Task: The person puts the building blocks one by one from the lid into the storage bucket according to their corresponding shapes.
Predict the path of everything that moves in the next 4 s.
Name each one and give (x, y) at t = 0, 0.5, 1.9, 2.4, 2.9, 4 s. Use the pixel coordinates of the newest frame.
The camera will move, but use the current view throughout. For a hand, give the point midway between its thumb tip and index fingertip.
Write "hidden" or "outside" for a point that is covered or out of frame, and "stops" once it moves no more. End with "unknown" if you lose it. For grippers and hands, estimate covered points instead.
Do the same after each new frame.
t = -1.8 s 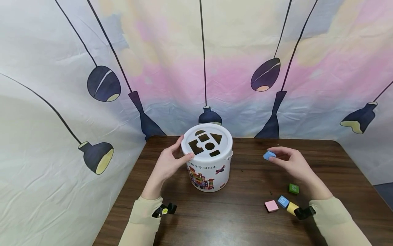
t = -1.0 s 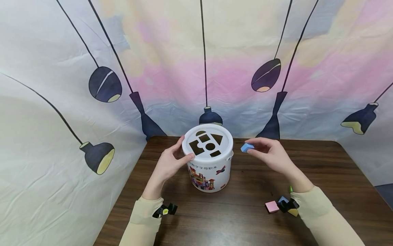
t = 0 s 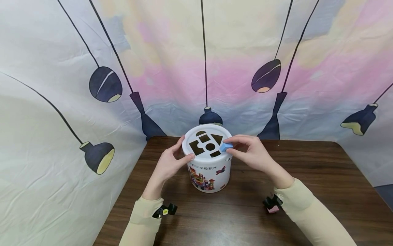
light blue square block: (225, 147) (218, 150) (214, 153) hidden hidden hidden
right hand: (221, 147) (213, 150) (210, 151) (211, 152) (211, 152) (258, 159)

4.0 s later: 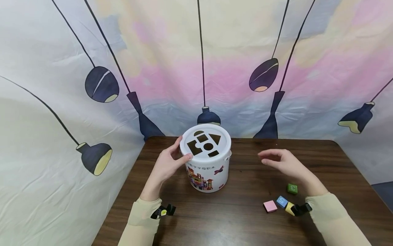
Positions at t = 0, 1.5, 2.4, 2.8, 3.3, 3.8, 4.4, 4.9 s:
green square block: (292, 189) (292, 186) (293, 184) (295, 183) (295, 183) (294, 182) (295, 181) (292, 178)
right hand: (256, 159) (286, 188) (287, 186) (287, 185) (288, 184) (287, 181) (287, 180) (285, 177)

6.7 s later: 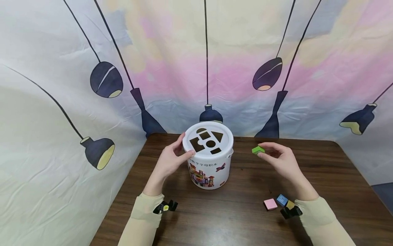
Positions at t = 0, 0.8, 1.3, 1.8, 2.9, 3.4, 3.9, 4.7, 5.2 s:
green square block: (258, 150) (241, 145) (226, 142) (221, 145) hidden hidden hidden hidden hidden
right hand: (255, 150) (237, 145) (222, 143) (217, 144) (213, 147) (215, 147) (242, 145) (279, 193) (285, 204)

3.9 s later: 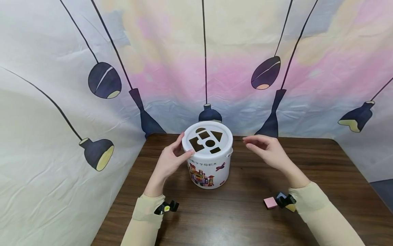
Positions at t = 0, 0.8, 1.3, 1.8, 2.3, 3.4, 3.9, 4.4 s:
yellow semicircular block: (292, 207) (292, 207) (290, 204) (291, 204) (291, 201) (295, 189) (293, 182) (278, 160)
right hand: (241, 144) (279, 191) (285, 202) (286, 205) (286, 204) (289, 190) (286, 182) (272, 160)

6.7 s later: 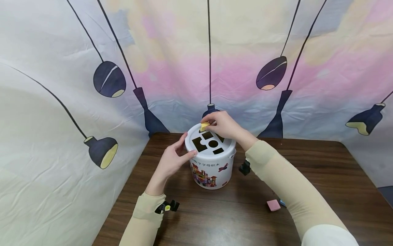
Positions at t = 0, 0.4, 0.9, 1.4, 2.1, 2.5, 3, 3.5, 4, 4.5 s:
right hand: (198, 125) (196, 127) (196, 127) (198, 127) (224, 123) (247, 139) (275, 184) (281, 199) stops

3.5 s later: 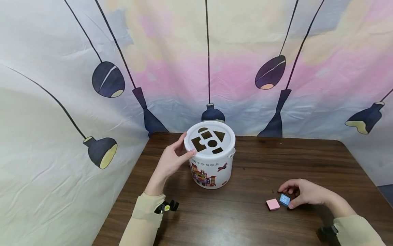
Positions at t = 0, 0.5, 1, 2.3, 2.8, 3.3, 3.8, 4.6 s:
blue square block with white print: (285, 200) (285, 200) (283, 198) (286, 190) (287, 192) (288, 187) (285, 175) (241, 140)
right hand: (280, 198) (279, 199) (279, 200) (282, 192) (283, 191) (283, 186) (278, 174) (236, 140)

